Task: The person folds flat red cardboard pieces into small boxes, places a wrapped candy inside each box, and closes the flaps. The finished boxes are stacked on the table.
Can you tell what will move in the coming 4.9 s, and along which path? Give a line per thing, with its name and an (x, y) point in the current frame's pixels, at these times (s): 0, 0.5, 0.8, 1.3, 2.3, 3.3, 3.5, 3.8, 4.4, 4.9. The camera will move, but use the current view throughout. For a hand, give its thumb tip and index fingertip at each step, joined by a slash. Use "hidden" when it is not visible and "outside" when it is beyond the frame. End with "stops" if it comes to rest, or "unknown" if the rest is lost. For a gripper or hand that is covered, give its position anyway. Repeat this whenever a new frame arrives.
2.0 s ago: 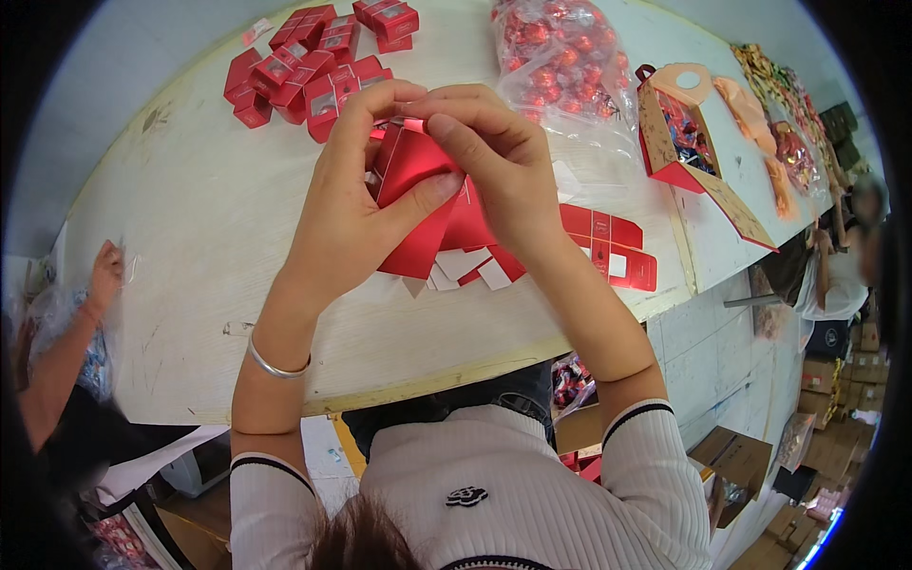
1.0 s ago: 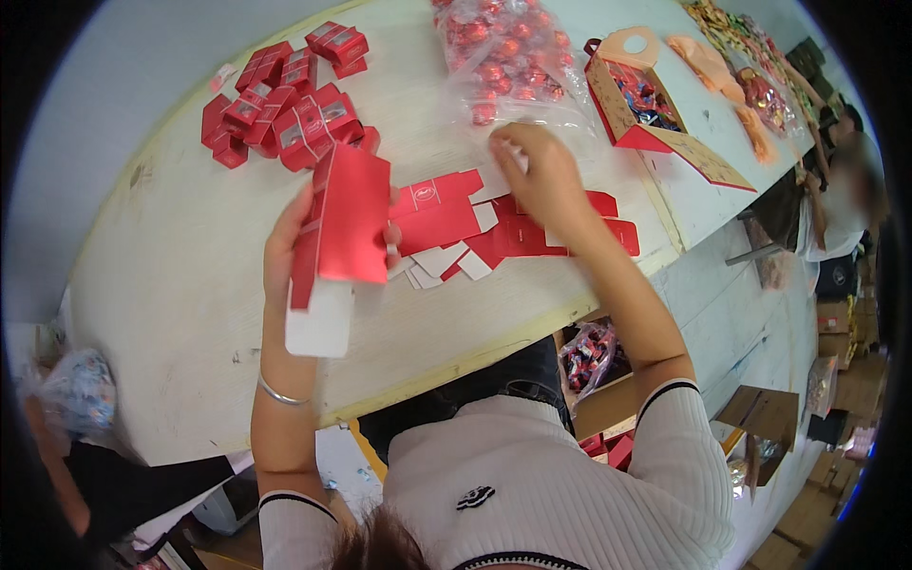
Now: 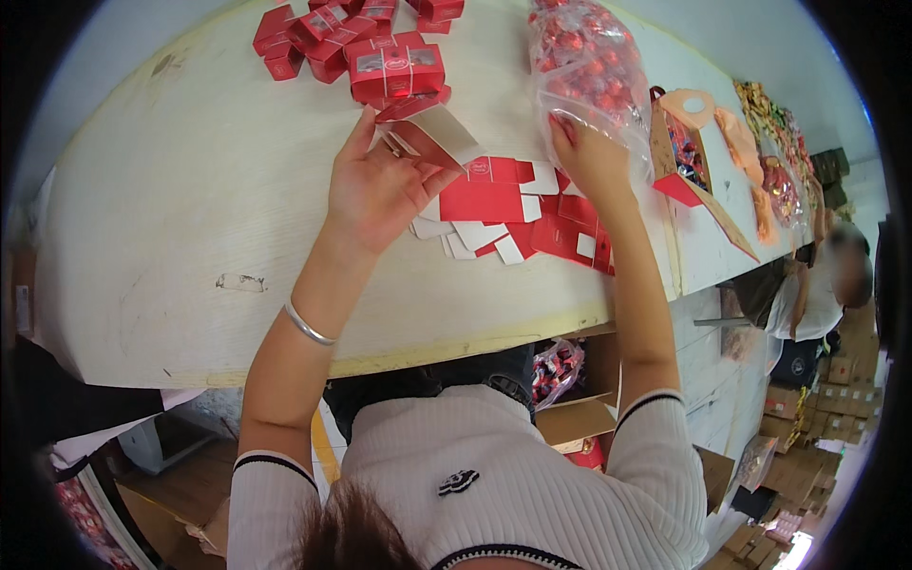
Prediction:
red cardboard box: (425, 135) (460, 160) (466, 159) (460, 158) (464, 114) (461, 176) (455, 166) (454, 161) (453, 169) (456, 181)
red wrapped candies: (566, 128) (530, 173) (564, 185) (506, 167) hidden hidden hidden hidden hidden hidden
left hand: (369, 106)/(428, 103) (417, 130)/(470, 129) (417, 133)/(470, 130) (417, 128)/(475, 134) (461, 151)/(400, 69) (462, 150)/(441, 123) (458, 154)/(431, 115) (453, 153)/(427, 94) (465, 148)/(435, 84) (470, 152)/(453, 93)
right hand: (558, 128)/(563, 114) (506, 194)/(520, 141) (524, 189)/(544, 132) (508, 185)/(508, 147) (474, 109)/(493, 72) (488, 131)/(469, 97) (505, 111)/(481, 107) (476, 112)/(456, 97) (472, 113)/(450, 104) (479, 117)/(467, 103)

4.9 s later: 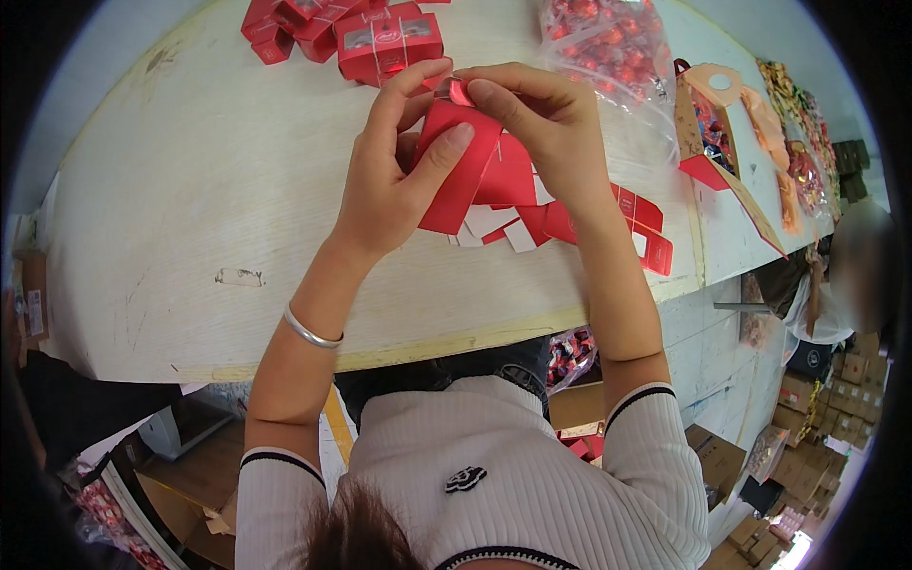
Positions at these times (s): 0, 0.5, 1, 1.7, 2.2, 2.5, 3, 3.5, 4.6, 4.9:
red cardboard box: (455, 164) (447, 163) (378, 71) outside stops
red cardboard box: (507, 174) (507, 174) (507, 174) (514, 179) (500, 14) outside (434, 9) (450, 11) (497, 24) (493, 16)
left hand: (469, 130)/(447, 65) (452, 120)/(430, 58) (378, 77)/(340, 45) (488, 214)/(510, 119) (479, 198)/(490, 8) (462, 224)/(491, 1) (475, 100)/outside (468, 122)/(467, 58) (512, 138)/outside (497, 87)/outside
right hand: (479, 90)/(465, 75) (453, 109)/(441, 87) (470, 106)/(465, 73) (541, 201)/(537, 175) (506, 39)/outside (487, 57)/outside (513, 13)/outside (429, 56)/(449, 2) (479, 16)/(509, 13) outside

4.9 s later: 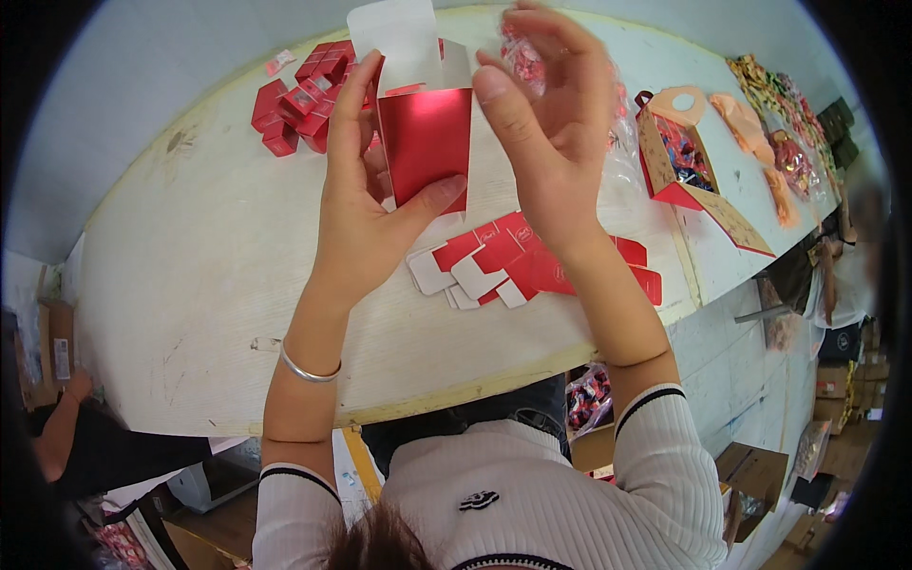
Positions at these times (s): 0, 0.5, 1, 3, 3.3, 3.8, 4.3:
red cardboard box: (426, 145) (442, 202) (443, 195) (449, 207) (456, 211) (446, 238) (455, 248)
left hand: (457, 180)/(376, 60) (481, 192)/(408, 105) (473, 190)/(436, 125) (495, 217)/(451, 129) (498, 226)/(461, 137) (487, 209)/(451, 161) (447, 180)/(475, 178)
right hand: (482, 77)/(517, 21) (449, 104)/(433, 85) (461, 124)/(435, 82) (479, 158)/(456, 134) (489, 161)/(462, 144) (495, 180)/(473, 171) (539, 178)/(528, 191)

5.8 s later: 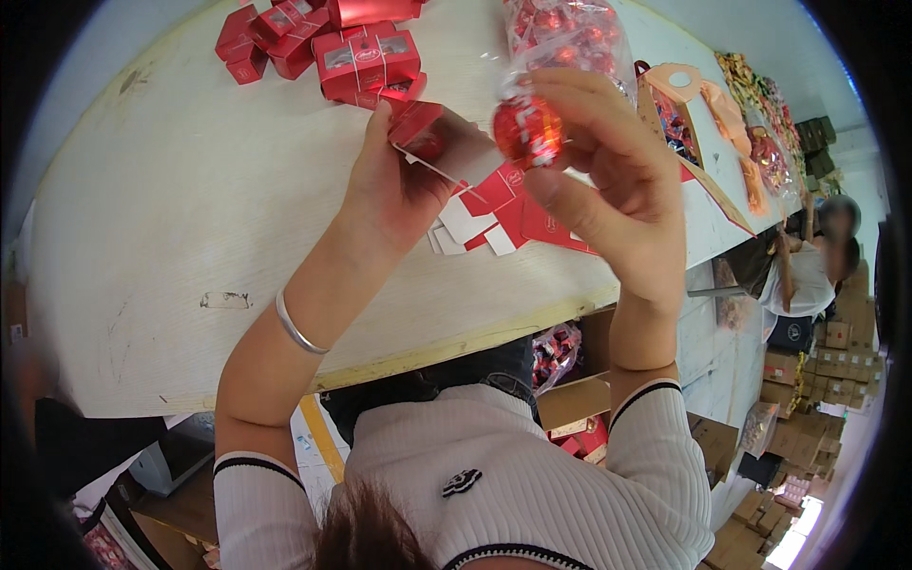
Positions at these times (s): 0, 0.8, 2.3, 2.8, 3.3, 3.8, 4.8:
red cardboard box: (442, 142) (431, 155) (429, 141) (421, 153) (426, 148) (418, 155) (324, 7)
flat red cardboard pieces with windows: (563, 228) (563, 228) (563, 228) (563, 228) (563, 228) (563, 228) (597, 224)
red wrapped candies: (526, 130) (437, 143) hidden hidden hidden hidden hidden
left hand: (388, 96)/(433, 98) (380, 72)/(453, 89) (464, 121)/(452, 80) (458, 116)/(435, 61) (473, 117)/(446, 42) (450, 96)/(427, 63) (519, 252)/(518, 168)
right hand: (537, 187)/(527, 92) (455, 160)/(421, 73) (494, 84)/(483, 48) (491, 69)/(462, 50) (495, 72)/(458, 59) (465, 88)/(442, 55) (574, 245)/(578, 205)

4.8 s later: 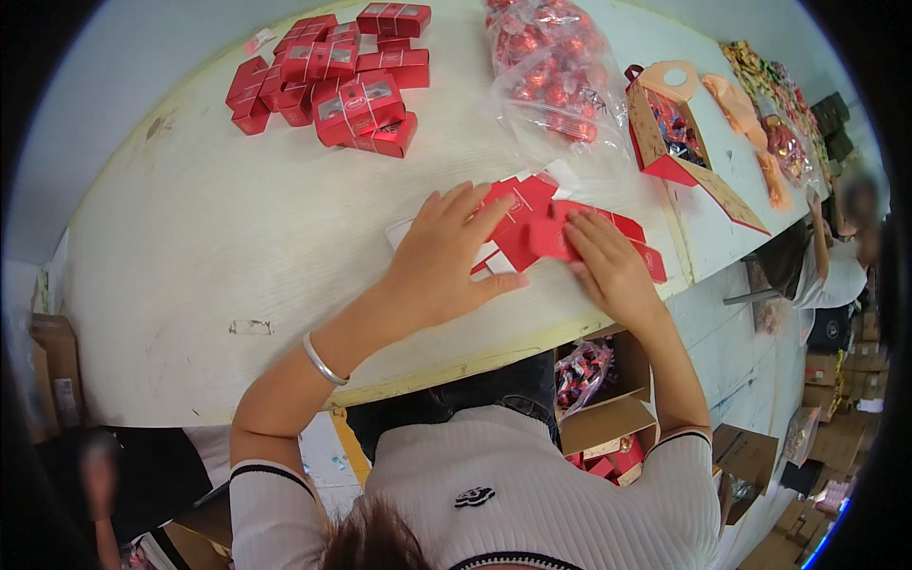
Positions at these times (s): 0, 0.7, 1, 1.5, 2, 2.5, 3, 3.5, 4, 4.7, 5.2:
red cardboard box: (510, 214) (466, 215) (477, 220) (503, 204) (386, 82) (364, 69) (403, 72) (397, 68) (390, 128) (390, 133) (390, 138)
flat red cardboard pieces with windows: (598, 239) (592, 222) (634, 195) (622, 229) stops
left hand: (514, 275)/(505, 194) (537, 275)/(519, 197) (577, 263)/(547, 201) (479, 242)/(481, 181) (422, 138)/(328, 22) (369, 110)/(320, 35) (361, 97)/(339, 53) (423, 124)/(363, 31) (420, 117)/(361, 44) (408, 123)/(345, 23) (412, 124)/(370, 23)
right hand: (575, 263)/(574, 223) (591, 233)/(579, 210) (641, 205)/(638, 181) (617, 241)/(610, 217) (424, 70)/(415, 46) (384, 84)/(394, 51) (420, 76)/(427, 55) (393, 77)/(404, 42) (432, 41)/(407, 55) (436, 33)/(377, 42) (404, 48)/(374, 40)

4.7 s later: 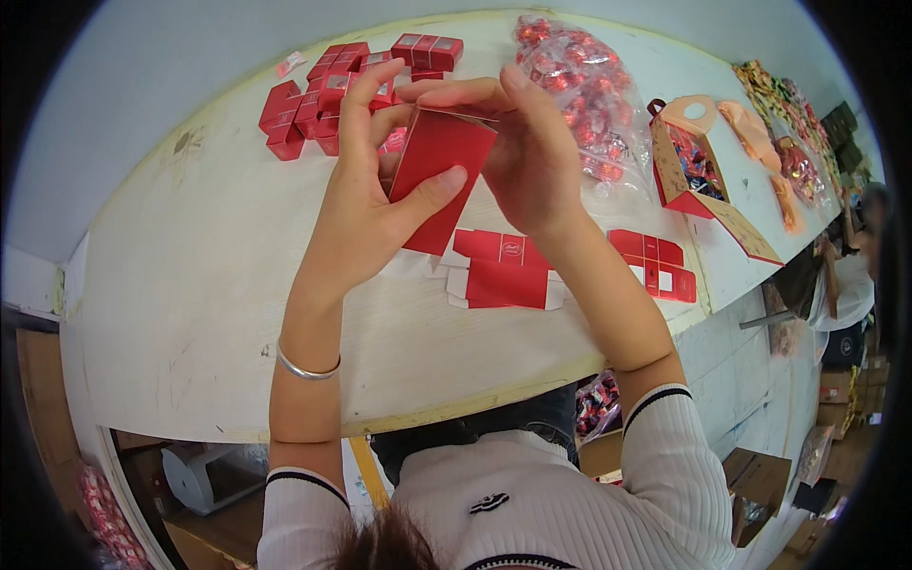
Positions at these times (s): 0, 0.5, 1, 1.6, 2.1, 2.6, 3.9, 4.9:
red cardboard box: (440, 178) (440, 183) (448, 170) (439, 181) (444, 190) (431, 166) (445, 205) (445, 159)
red wrapped candies: hidden hidden hidden hidden (620, 237) (455, 133) (449, 201) hidden
left hand: (460, 171)/(397, 64) (465, 173)/(423, 68) (414, 130)/(413, 78) (414, 128)/(453, 133) (403, 136)/(440, 141) (398, 137)/(433, 137) (418, 143)/(459, 142) (464, 147)/(432, 88)
right hand: (489, 85)/(432, 89) (459, 98)/(427, 85) (479, 85)/(452, 86) (600, 174)/(601, 156) (614, 253)/(618, 191) (451, 172)/(436, 97) (448, 164)/(423, 135) (471, 108)/(457, 91)

